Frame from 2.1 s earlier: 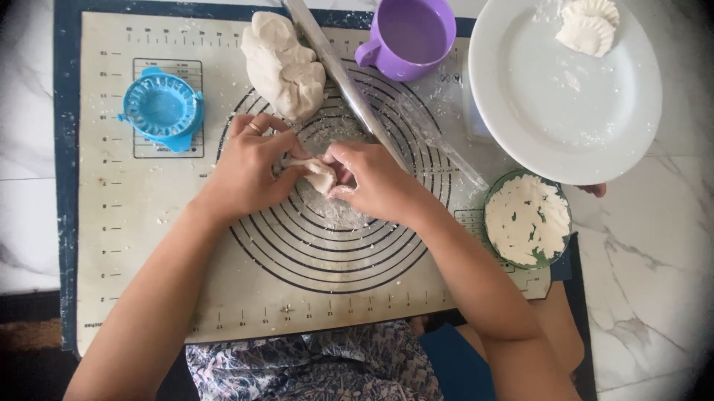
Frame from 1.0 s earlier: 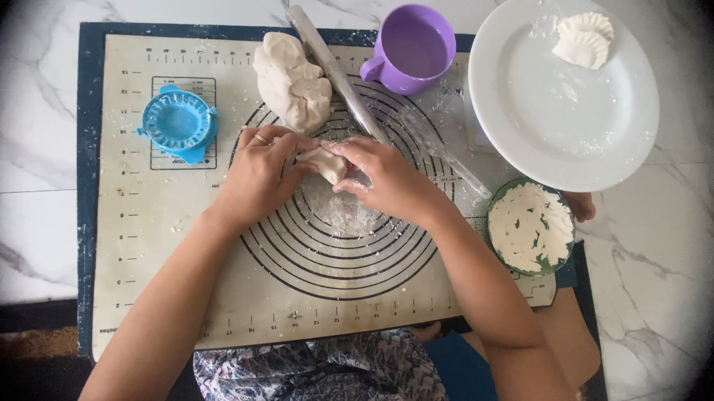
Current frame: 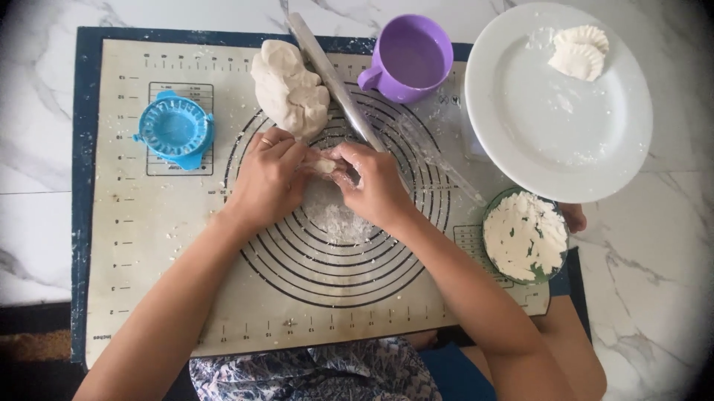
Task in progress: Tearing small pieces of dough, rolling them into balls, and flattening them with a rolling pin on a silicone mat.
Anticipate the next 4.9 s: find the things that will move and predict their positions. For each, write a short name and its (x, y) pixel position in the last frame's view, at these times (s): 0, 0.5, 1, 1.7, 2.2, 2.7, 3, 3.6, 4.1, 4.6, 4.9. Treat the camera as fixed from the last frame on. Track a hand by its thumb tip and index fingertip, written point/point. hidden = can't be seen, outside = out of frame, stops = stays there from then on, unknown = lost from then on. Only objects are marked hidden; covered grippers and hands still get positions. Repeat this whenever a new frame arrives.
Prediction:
small dough piece: (324, 167) (326, 162) (339, 152) (327, 174) (323, 168) (323, 170) (323, 170) (323, 171) (326, 167) (325, 161) (325, 160)
left hand: (316, 167)/(307, 160) (318, 163)/(311, 157) (325, 159)/(312, 155) (320, 172)/(312, 156) (328, 197)/(310, 154) (327, 203)/(315, 151) (325, 197)/(314, 157) (324, 185)/(316, 158) (322, 178)/(316, 161) (322, 172)/(312, 161) (318, 171)/(308, 162)
right hand: (327, 173)/(330, 168) (333, 167)/(331, 160) (339, 175)/(335, 130) (336, 191)/(330, 163) (331, 179)/(328, 143) (332, 197)/(328, 157) (329, 196)/(329, 158) (328, 187)/(328, 165) (332, 172)/(331, 160) (331, 165)/(329, 154) (334, 165)/(329, 153)

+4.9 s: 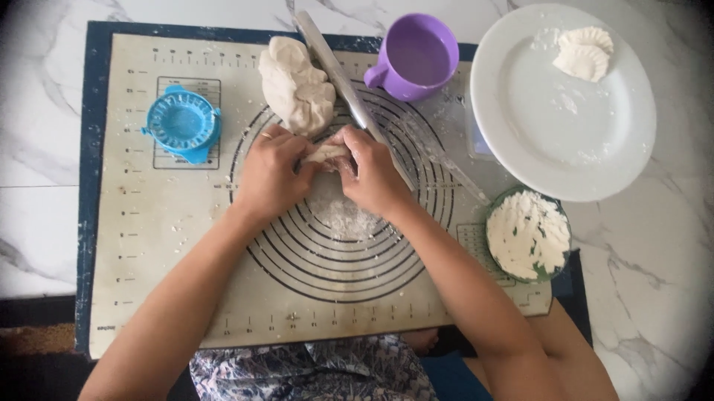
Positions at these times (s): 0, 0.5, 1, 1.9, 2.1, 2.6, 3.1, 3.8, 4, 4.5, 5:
small dough piece: (326, 154) (318, 159) (322, 165) (324, 164) (323, 164) (328, 162) (327, 159) (324, 169) stops
left hand: (319, 165)/(310, 155) (324, 181)/(305, 136) (311, 187)/(313, 150) (309, 174)/(307, 163) (307, 173)/(308, 160) (315, 165)/(313, 156) (317, 167)/(315, 147) (321, 183)/(316, 156) (322, 181)/(316, 156) (317, 172)/(314, 152) (318, 173)/(317, 154)
right hand: (335, 159)/(330, 147) (338, 171)/(339, 160) (332, 185)/(323, 133) (333, 175)/(324, 153) (341, 174)/(325, 151) (337, 163)/(325, 154) (344, 171)/(327, 154) (336, 182)/(332, 156) (332, 184)/(333, 158) (348, 158)/(349, 150) (346, 162)/(344, 159)

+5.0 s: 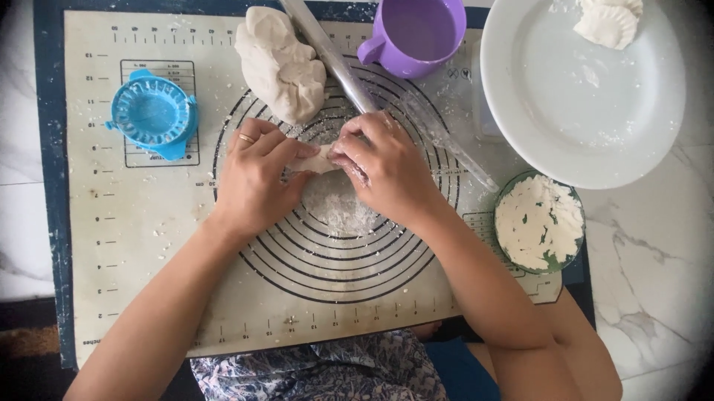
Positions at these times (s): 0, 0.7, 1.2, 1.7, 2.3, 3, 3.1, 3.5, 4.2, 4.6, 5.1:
small dough piece: (318, 162) (320, 156) (319, 149) (319, 151) (330, 152) (325, 156) (323, 164) (328, 165) (320, 160) (330, 161) (327, 158)
small dough scrap: hidden hidden hidden hidden (301, 156) (264, 123) stops
left hand: (312, 170)/(310, 151) (312, 165)/(308, 151) (303, 166)/(303, 143) (317, 163)/(311, 138) (319, 163)/(309, 145) (297, 135)/(278, 114) (312, 158)/(307, 135) (308, 167)/(312, 145) (324, 171)/(312, 150) (311, 170)/(315, 147) (324, 167)/(318, 141)
right hand: (343, 158)/(341, 155) (349, 157)/(349, 149) (390, 113)/(391, 73) (332, 168)/(321, 134) (328, 169)/(325, 148) (327, 168)/(325, 141) (333, 178)/(327, 150) (340, 189)/(333, 151) (335, 168)/(338, 159) (379, 113)/(388, 110) (379, 120)/(363, 113)

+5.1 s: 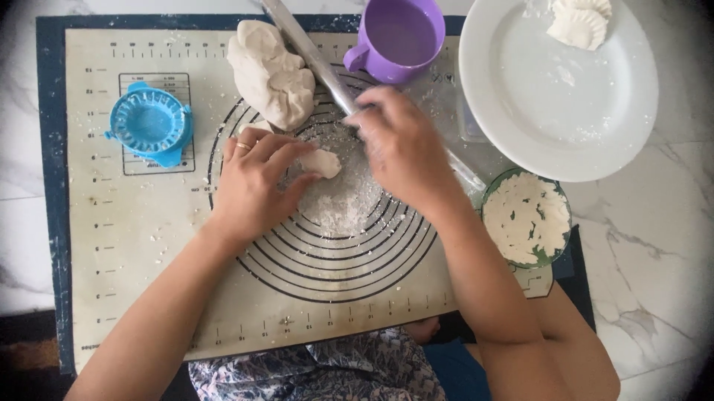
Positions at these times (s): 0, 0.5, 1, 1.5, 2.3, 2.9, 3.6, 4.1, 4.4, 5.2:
left hand: (318, 172)/(311, 147) (310, 168)/(307, 146) (308, 181)/(301, 155) (308, 171)/(299, 159) (305, 163)/(301, 163) (312, 176)/(301, 155) (311, 183)/(304, 153) (305, 180)/(302, 150) (310, 183)/(300, 156) (297, 172)/(297, 162)
right hand: (369, 126)/(353, 120) (336, 183)/(318, 146) (328, 181)/(317, 154) (327, 173)/(318, 154) (321, 163)/(316, 151) (333, 172)/(320, 158) stops

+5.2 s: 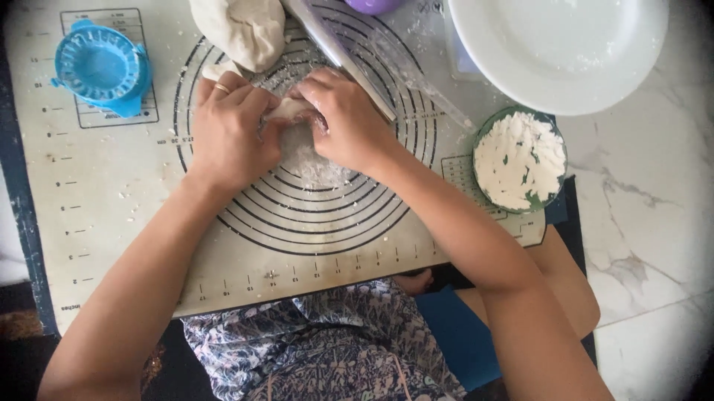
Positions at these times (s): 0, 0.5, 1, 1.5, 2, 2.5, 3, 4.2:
small dough piece: (289, 109) (289, 105) (287, 109) (282, 108) (281, 102) (282, 107) (292, 125) (290, 117)
left hand: (274, 121)/(273, 108) (270, 113)/(272, 105) (265, 112)/(265, 95) (278, 121)/(275, 100) (275, 116)/(266, 102) (268, 110)/(261, 104) (294, 145)/(276, 112) (290, 120)/(277, 110)
right hand: (316, 120)/(296, 97) (313, 114)/(299, 97) (311, 131)/(288, 96) (311, 121)/(283, 89) (311, 119)/(282, 89) (301, 118)/(280, 93) (316, 139)/(297, 109) (316, 121)/(297, 107)

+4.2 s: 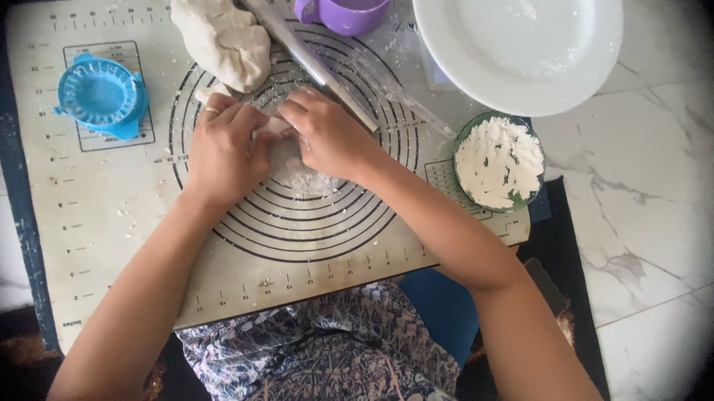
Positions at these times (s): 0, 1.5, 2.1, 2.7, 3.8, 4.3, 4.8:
left hand: (275, 129)/(262, 120) (285, 152)/(265, 126) (274, 139)/(264, 128) (270, 124)/(258, 107) (283, 129)/(266, 124) (277, 134)/(266, 118) (281, 144)/(272, 137)
right hand: (300, 128)/(281, 115) (292, 145)/(279, 117) (293, 132)/(275, 117) (282, 144)/(271, 103) (287, 128)/(285, 118) (291, 134)/(286, 109) (287, 146)/(281, 137)

